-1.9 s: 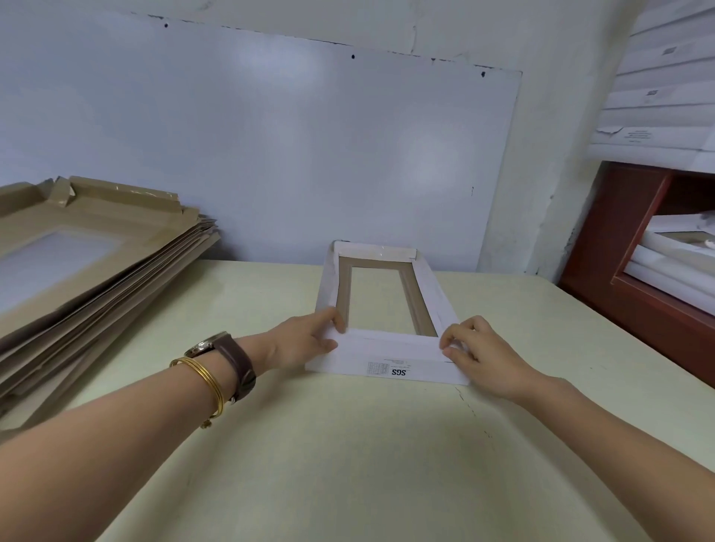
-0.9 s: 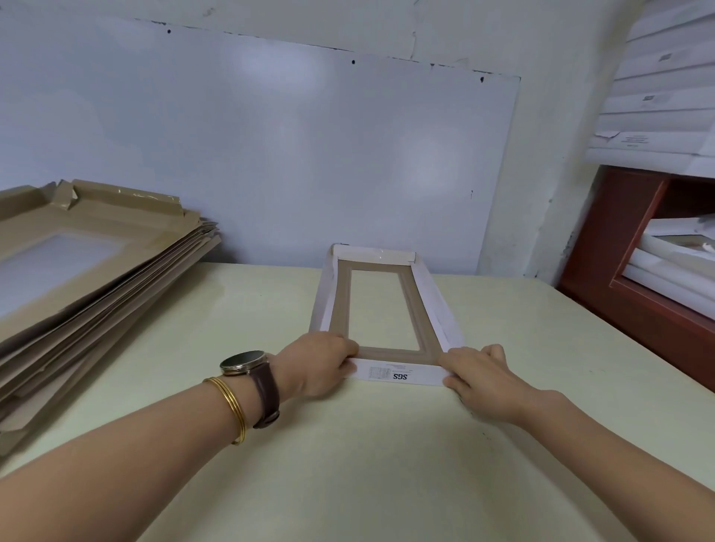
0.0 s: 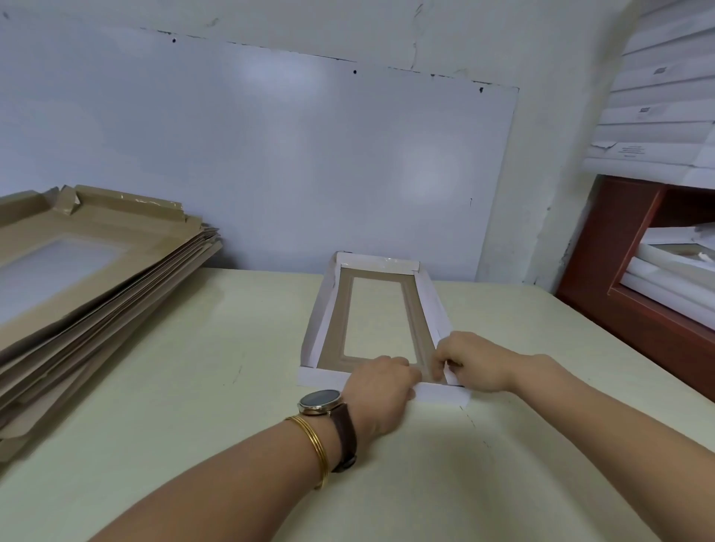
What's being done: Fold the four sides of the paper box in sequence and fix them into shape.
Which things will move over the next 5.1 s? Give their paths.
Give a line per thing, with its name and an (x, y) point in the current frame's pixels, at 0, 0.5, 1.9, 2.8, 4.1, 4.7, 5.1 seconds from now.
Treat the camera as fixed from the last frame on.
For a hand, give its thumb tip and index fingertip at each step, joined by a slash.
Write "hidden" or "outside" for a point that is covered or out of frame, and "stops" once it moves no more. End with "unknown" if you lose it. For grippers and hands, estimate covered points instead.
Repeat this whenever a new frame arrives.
left hand: (406, 381)/(404, 382) (407, 380)/(407, 382) (407, 379)/(408, 379) (407, 379)/(409, 379) (400, 383)/(399, 378) (304, 353)/(306, 339) (307, 353)/(309, 339)
right hand: (461, 362)/(437, 375) (455, 370)/(447, 376) (448, 365)/(449, 357) (468, 366)/(461, 384) (408, 388)/(407, 402) (358, 386)/(347, 377) (364, 388)/(360, 392)

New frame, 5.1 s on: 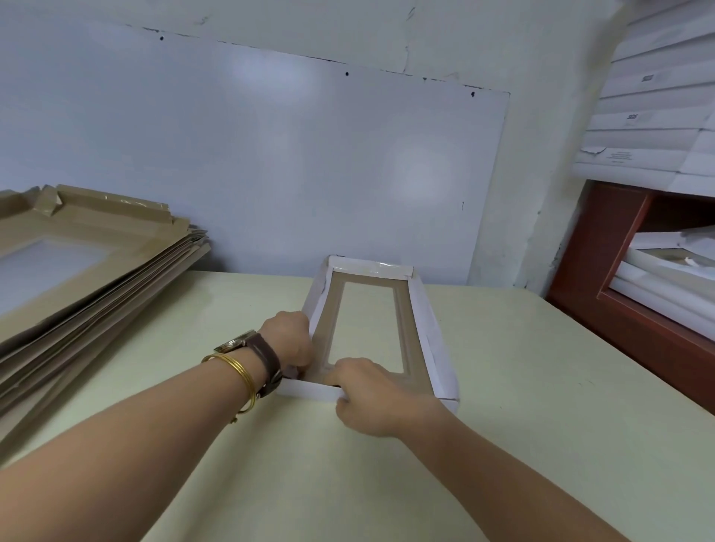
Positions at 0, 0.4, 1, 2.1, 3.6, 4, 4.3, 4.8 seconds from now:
left hand: (296, 359)/(298, 344) (301, 352)/(302, 342) (307, 349)/(305, 344) (308, 347)/(306, 345) (324, 381)/(306, 382) (302, 390)/(291, 390) (302, 388)/(281, 387) (316, 389)/(302, 375)
right hand: (355, 395)/(350, 399) (339, 393)/(332, 401) (332, 392)/(312, 397) (331, 392)/(307, 390) (389, 394)/(395, 402) (417, 395)/(429, 407) (443, 398)/(463, 414) (448, 400)/(459, 414)

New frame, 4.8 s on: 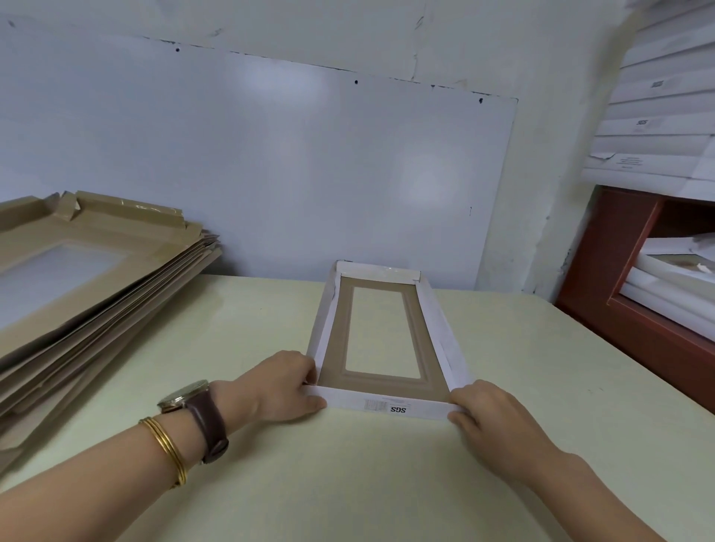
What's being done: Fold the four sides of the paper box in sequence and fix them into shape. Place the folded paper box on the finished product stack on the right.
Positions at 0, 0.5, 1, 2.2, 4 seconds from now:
white paper box with window: (381, 332) (387, 332) (388, 332) hidden (583, 358)
left hand: (325, 391)/(312, 378) (341, 392)/(315, 389) (342, 395)/(318, 397) unknown
right hand: (456, 404)/(467, 419) (477, 411)/(472, 419) (472, 409)/(475, 421) unknown

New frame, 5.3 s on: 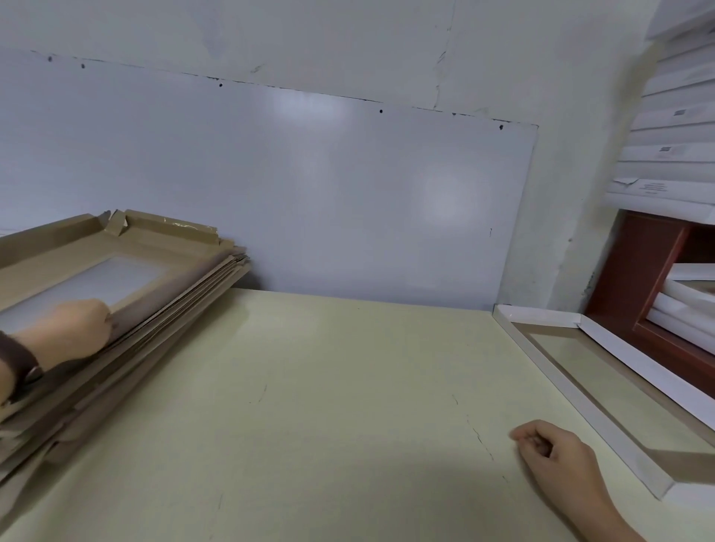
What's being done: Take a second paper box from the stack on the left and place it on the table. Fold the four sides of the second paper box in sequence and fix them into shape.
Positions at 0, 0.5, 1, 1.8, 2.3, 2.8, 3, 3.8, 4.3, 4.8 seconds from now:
brown box blank with window: (78, 295) (78, 295) (79, 295) (123, 295) (212, 290) (313, 317) (369, 341) (387, 359) (386, 375) (386, 373)
right hand: (526, 450)/(510, 446) (525, 448)/(510, 445) (525, 449)/(510, 446) (524, 448)/(510, 447) (524, 448)/(509, 446) (524, 448)/(510, 445) (527, 443)/(512, 441) (491, 436)/(470, 394) (527, 450)/(510, 456) (500, 429)/(542, 417)

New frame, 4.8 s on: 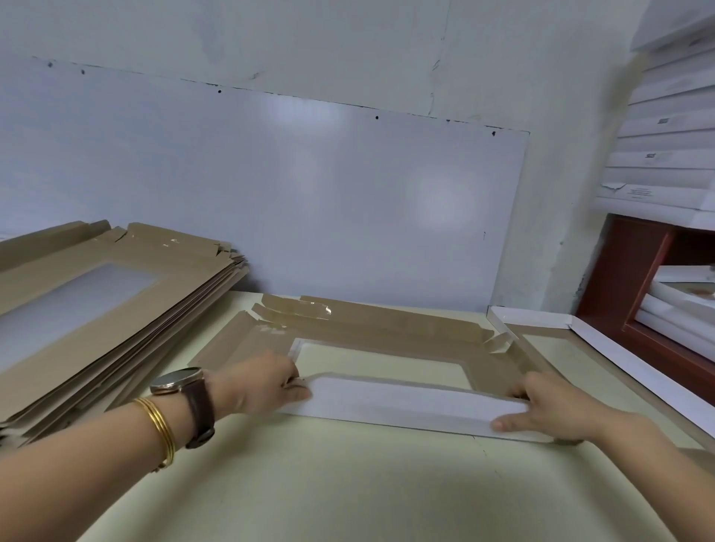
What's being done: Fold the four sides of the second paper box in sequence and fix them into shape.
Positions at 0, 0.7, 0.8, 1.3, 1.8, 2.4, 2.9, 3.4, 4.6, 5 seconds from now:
left hand: (309, 387)/(276, 389) (315, 382)/(277, 374) (314, 382)/(276, 371) (315, 382)/(328, 350) (314, 385)/(328, 368) (348, 399)/(345, 372) (339, 397)/(339, 368) (310, 389)/(309, 361) (293, 391)/(298, 353) (295, 384)/(302, 347)
right hand: (492, 426)/(532, 414) (486, 400)/(497, 391) (485, 399)/(500, 388) (473, 393)/(491, 364) (477, 399)/(482, 388) (357, 403)/(359, 370) (434, 402)/(446, 377) (488, 409)/(497, 385) (479, 391)/(470, 370) (464, 394)/(453, 369)

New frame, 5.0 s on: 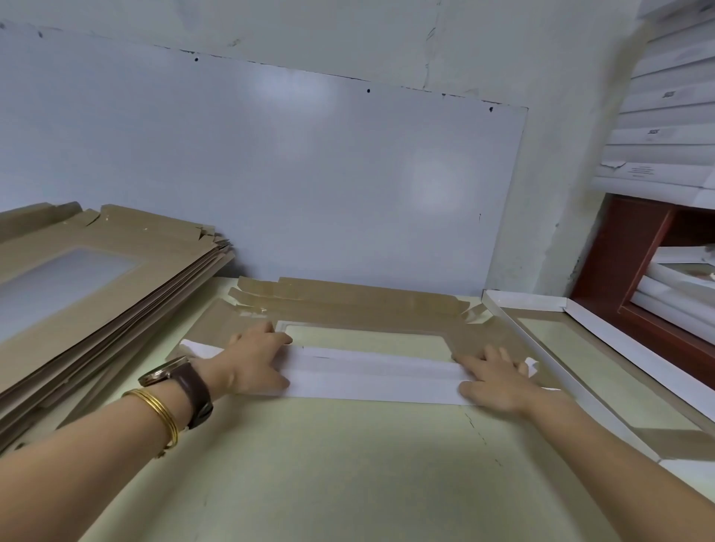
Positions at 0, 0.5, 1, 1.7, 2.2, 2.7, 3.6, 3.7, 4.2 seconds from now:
left hand: (285, 374)/(293, 336) (292, 374)/(282, 367) (284, 383)/(300, 371) (341, 415)/(339, 372) (261, 387)/(266, 358) (245, 370)/(256, 346) (239, 390)/(246, 351) (233, 397)/(264, 360) (333, 398)/(330, 384)
right hand: (462, 381)/(450, 356) (470, 382)/(503, 392) (463, 389)/(461, 388) (394, 416)/(401, 378) (506, 411)/(513, 383) (514, 408)/(518, 381) (516, 399)/(515, 363) (508, 405)/(493, 373) (433, 406)/(425, 394)

